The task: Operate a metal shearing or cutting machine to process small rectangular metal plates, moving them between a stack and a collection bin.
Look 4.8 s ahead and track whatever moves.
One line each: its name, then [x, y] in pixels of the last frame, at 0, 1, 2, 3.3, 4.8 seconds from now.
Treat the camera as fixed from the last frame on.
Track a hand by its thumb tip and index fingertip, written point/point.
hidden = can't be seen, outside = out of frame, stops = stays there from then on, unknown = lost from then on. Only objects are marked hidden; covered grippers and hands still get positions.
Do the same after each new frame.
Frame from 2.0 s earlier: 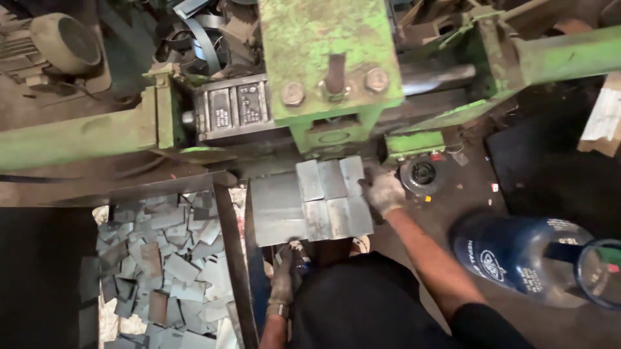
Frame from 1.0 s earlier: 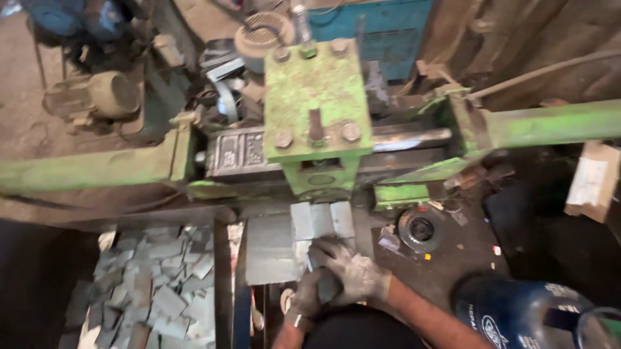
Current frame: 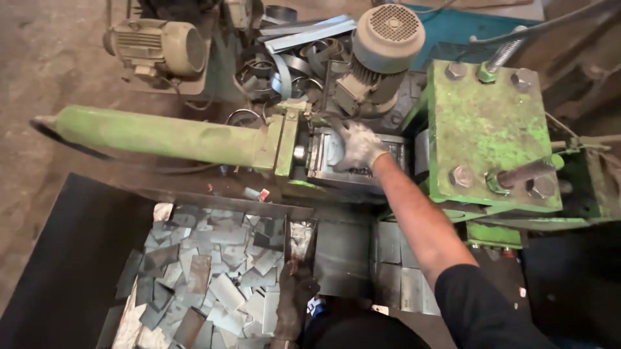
gray rectangular metal plate: [333, 148] [388, 162] stops
left hand: [288, 274]/[295, 261] [297, 258]/[305, 249] [291, 269]/[297, 261] unknown
right hand: [338, 171]/[336, 117] [384, 154]/[381, 137] [324, 157]/[326, 140] [465, 244]/[466, 236] unknown

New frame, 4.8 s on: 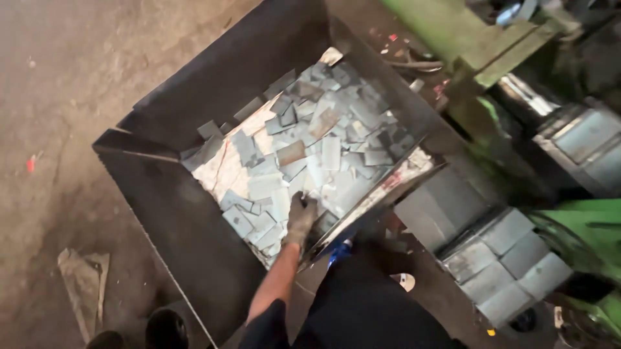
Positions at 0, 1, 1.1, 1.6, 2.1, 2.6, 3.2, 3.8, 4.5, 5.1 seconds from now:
gray rectangular metal plate: [609, 135] [609, 135] [609, 135] [609, 135] [609, 135] [609, 135] [609, 135] outside [474, 290] [476, 282]
gray rectangular metal plate: hidden hidden hidden hidden hidden [407, 245] [427, 249] [363, 231] [368, 245] [360, 225]
left hand: [314, 198]/[302, 192] [315, 149]/[306, 148] [317, 155]/[306, 153] [334, 144]/[313, 132] [322, 141]/[324, 138] [416, 231]/[432, 224] [421, 267]/[434, 254] [366, 240]/[363, 246] [377, 247]/[375, 248] [366, 235]/[364, 235]

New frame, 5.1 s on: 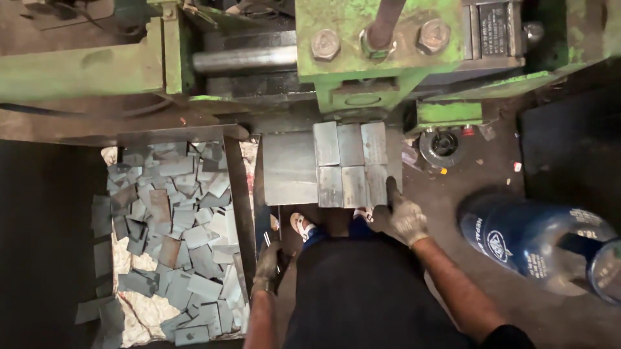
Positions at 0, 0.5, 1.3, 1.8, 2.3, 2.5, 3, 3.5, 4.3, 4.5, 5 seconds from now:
gray rectangular metal plate: hidden hidden hidden hidden hidden hidden hidden [440, 100] [344, 182] stops
gray rectangular metal plate: [466, 32] [449, 39] [366, 195] [368, 185] stops
gray rectangular metal plate: [267, 242] [257, 256] [266, 244] [261, 244] [257, 252] [262, 249] [268, 254] [287, 219] [303, 194] [306, 196] [312, 192]
left hand: [277, 244]/[279, 243] [266, 256]/[273, 258] [272, 245]/[277, 251] [268, 247]/[270, 244] [266, 252]/[272, 260] [271, 248]/[276, 253] [279, 251]/[282, 254] [296, 222]/[294, 212] [308, 204]/[309, 190] [309, 202]/[309, 188] [323, 203]/[322, 190]
right hand: [378, 207]/[393, 177] [424, 58]/[436, 55] [384, 199]/[386, 186] [354, 202]/[367, 185] [380, 148]/[387, 133] [421, 44]/[432, 39] [420, 20]/[433, 11] [450, 114]/[455, 99] [321, 203]/[334, 186] [319, 211]/[331, 182] [313, 219]/[320, 175]

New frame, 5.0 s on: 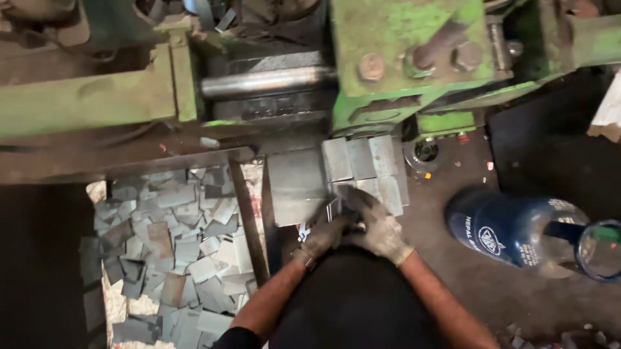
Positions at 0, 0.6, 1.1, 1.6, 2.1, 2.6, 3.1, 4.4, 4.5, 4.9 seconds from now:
gray rectangular metal plate: [335, 207] [463, 146] [472, 48] [478, 45] [485, 41] [485, 41] [485, 41] hidden hidden hidden
gray rectangular metal plate: hidden hidden hidden [449, 41] [474, 37] [474, 37] [474, 37] hidden hidden hidden
left hand: [346, 218]/[343, 205] [418, 186]/[423, 179] [337, 223]/[347, 210] [330, 238]/[337, 227] [332, 242]/[338, 229] [339, 223]/[345, 211] [337, 227]/[343, 215] [267, 285]/[265, 279] [243, 297]/[240, 299] [211, 313]/[194, 328]
right hand: [346, 236]/[350, 191] [465, 164]/[471, 110] [484, 77]/[472, 7] [442, 78]/[425, 7] [406, 76]/[392, 43] [443, 61]/[442, 38] [460, 56]/[469, 31] unknown

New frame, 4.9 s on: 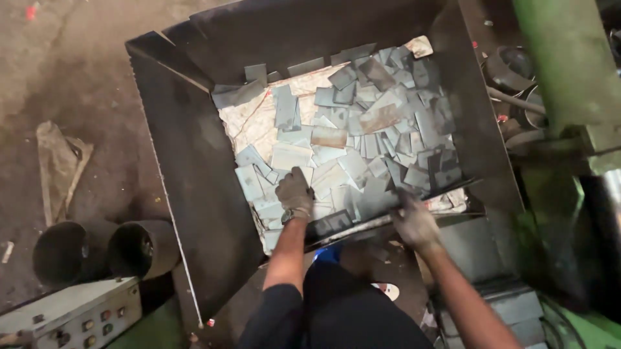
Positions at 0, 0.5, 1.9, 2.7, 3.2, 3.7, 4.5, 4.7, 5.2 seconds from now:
gray rectangular metal plate: outside outside outside outside outside outside [519, 322] [512, 316] [522, 319]
small bunch of gray metal plates: [303, 178] [303, 205] outside [380, 282] [392, 247] [414, 247] [488, 300] [502, 312] [463, 276]
left hand: [312, 189]/[297, 175] [303, 201]/[301, 190] outside [381, 301]/[384, 275] [391, 258]/[396, 238] [411, 258]/[422, 240] [485, 317]/[487, 290] [500, 327]/[516, 305] [460, 289]/[473, 275]
right hand: [391, 213]/[400, 190] [350, 179]/[348, 168] outside outside outside outside [518, 336]/[539, 340] [503, 337]/[530, 335] outside

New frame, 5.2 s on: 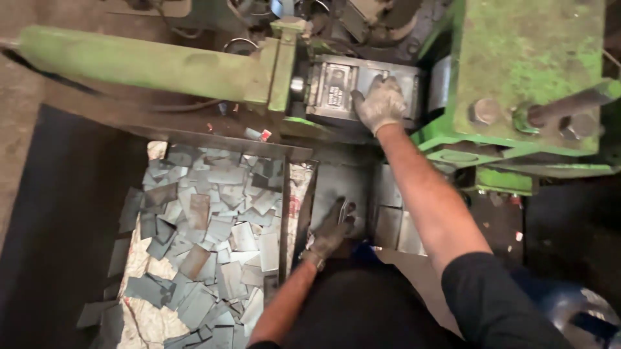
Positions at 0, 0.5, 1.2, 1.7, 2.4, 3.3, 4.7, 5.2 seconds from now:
gray rectangular metal plate: [405, 92] [405, 92] [405, 92] [405, 92] [371, 144] [446, 193] [443, 195] hidden
gray rectangular metal plate: [369, 85] [375, 115] [424, 186] hidden hidden [418, 190] stops
small bunch of gray metal plates: [343, 213] [340, 209] [370, 199] [358, 208] [347, 208] [350, 227] [351, 195] [336, 76]
left hand: [349, 224]/[348, 202] [349, 218]/[346, 200] [379, 207]/[378, 196] [367, 217]/[364, 201] [354, 203]/[358, 205] [363, 239]/[357, 221] [351, 210]/[359, 199] [313, 200]/[322, 188]
right hand: [355, 92]/[376, 79] [391, 124]/[402, 107] [423, 202]/[434, 189] [378, 152]/[392, 131] [383, 152]/[390, 129] [446, 200]/[454, 189] [352, 222]/[344, 162] [335, 109]/[335, 39]

